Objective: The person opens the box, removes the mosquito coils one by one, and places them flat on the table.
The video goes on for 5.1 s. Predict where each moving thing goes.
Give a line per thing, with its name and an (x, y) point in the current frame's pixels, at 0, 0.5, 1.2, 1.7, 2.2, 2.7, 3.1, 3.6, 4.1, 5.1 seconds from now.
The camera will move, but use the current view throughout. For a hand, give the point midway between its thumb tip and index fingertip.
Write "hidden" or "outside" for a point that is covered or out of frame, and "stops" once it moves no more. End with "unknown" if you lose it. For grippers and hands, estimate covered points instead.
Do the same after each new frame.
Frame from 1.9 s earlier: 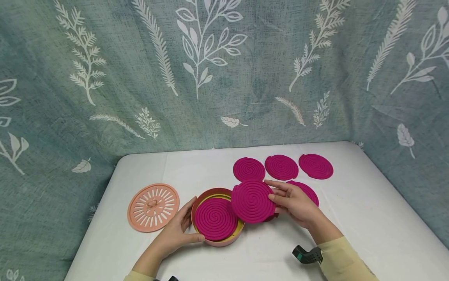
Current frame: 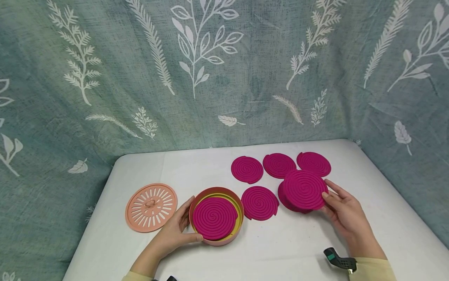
magenta spiral mosquito coil: (305, 190) (321, 188) (336, 189) (335, 194) stops
right hand: (325, 185) (341, 185) (355, 188) (354, 193) (360, 192) (364, 193) (366, 195) (369, 195) (344, 180) (264, 170)

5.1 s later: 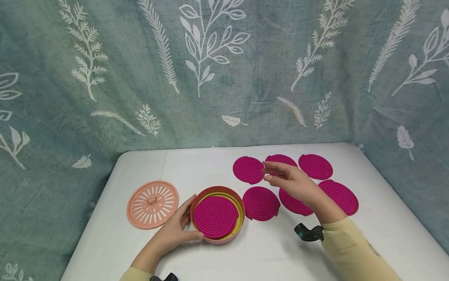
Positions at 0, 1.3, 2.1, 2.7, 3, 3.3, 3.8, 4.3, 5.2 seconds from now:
right hand: (267, 170) (220, 195) (216, 198) (218, 193) (219, 191) (220, 188) (223, 187) (226, 193) (231, 198)

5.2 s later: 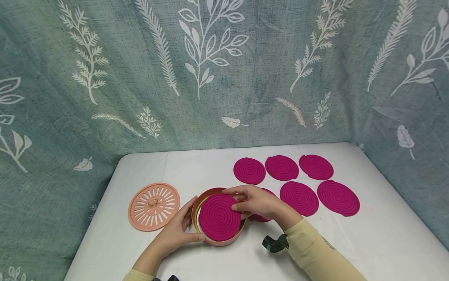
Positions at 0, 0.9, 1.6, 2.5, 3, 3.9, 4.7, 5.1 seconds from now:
magenta spiral mosquito coil: (220, 217) (227, 207) (242, 209) (260, 214) (267, 222) (269, 231) (270, 246) (271, 248)
right hand: (232, 199) (245, 191) (259, 195) (277, 203) (285, 207) (286, 215) (285, 226) (285, 228)

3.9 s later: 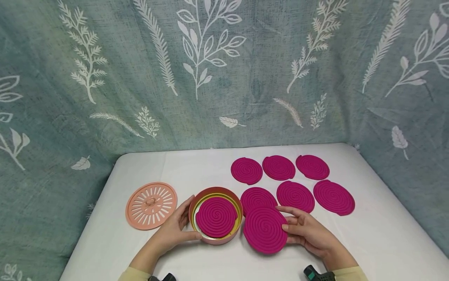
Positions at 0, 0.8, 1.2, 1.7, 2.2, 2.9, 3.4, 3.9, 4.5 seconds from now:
magenta spiral mosquito coil: (266, 230) (267, 245) stops
right hand: (282, 214) (281, 225) (281, 227) (282, 225) (288, 223) (288, 221) (289, 215) (285, 202) (261, 186)

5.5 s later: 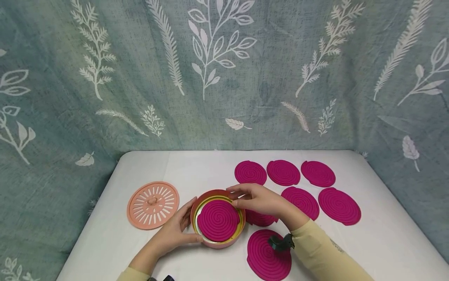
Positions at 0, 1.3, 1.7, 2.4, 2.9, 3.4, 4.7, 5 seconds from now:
magenta spiral mosquito coil: (218, 220) (217, 222) (217, 221) (216, 221) (217, 221) (220, 221) (234, 209) (247, 208)
right hand: (235, 195) (217, 203) (218, 198) (221, 194) (224, 196) (228, 198) (251, 193) (265, 194)

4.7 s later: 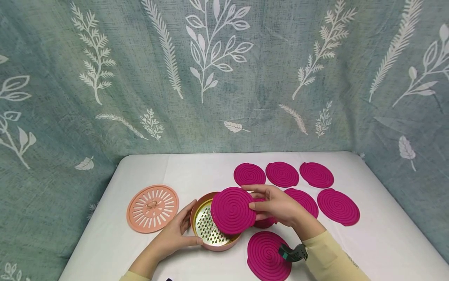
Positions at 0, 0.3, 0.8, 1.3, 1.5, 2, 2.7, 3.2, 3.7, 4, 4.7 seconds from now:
magenta spiral mosquito coil: (233, 211) (246, 210) (264, 213) (279, 219) (284, 223) (295, 225) (303, 233) (311, 238) (315, 243) (316, 246) (317, 247)
right hand: (250, 194) (264, 195) (283, 200) (297, 207) (302, 210) (314, 214) (321, 220) (328, 225) (328, 229) (332, 229) (339, 230)

